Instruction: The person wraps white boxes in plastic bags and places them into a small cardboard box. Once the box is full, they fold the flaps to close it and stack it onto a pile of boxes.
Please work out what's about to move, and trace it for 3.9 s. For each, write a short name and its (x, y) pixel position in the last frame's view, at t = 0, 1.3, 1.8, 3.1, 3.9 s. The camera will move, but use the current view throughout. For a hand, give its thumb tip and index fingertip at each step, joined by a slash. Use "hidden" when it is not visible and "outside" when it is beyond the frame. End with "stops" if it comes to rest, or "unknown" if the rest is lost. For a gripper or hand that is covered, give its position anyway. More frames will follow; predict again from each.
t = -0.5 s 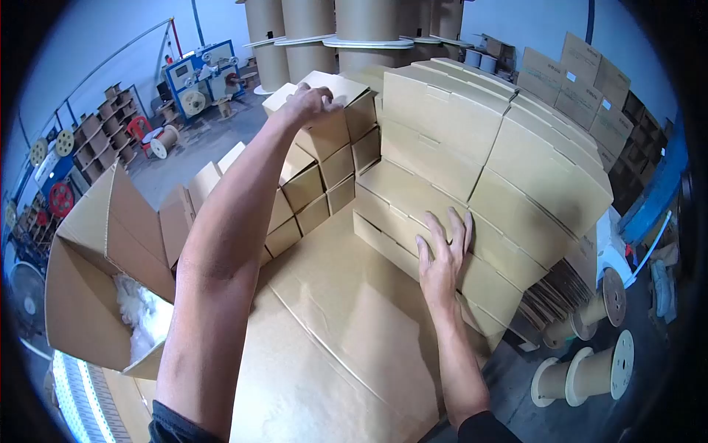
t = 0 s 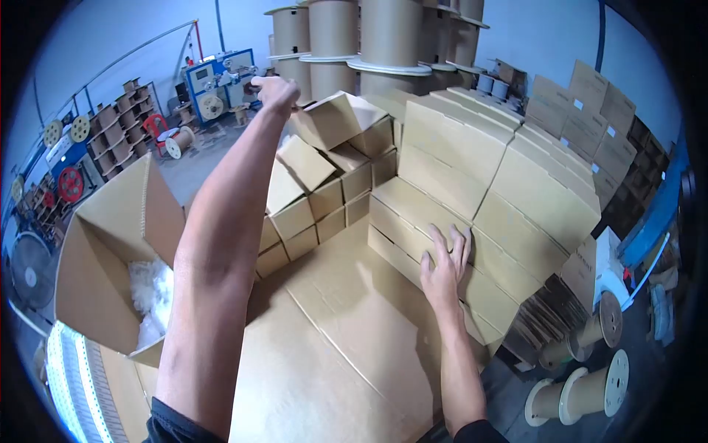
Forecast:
small brown cardboard box: (330, 121) (239, 433) (238, 427) (195, 368) (195, 368)
left hand: (290, 79)/(265, 81) outside/(168, 425) outside (114, 402)/(103, 397) (68, 348)/(63, 343)
right hand: (428, 255)/(435, 228) (244, 438)/(241, 398) (270, 414)/(261, 397) (204, 413)/(194, 398) (142, 442)/(136, 426)

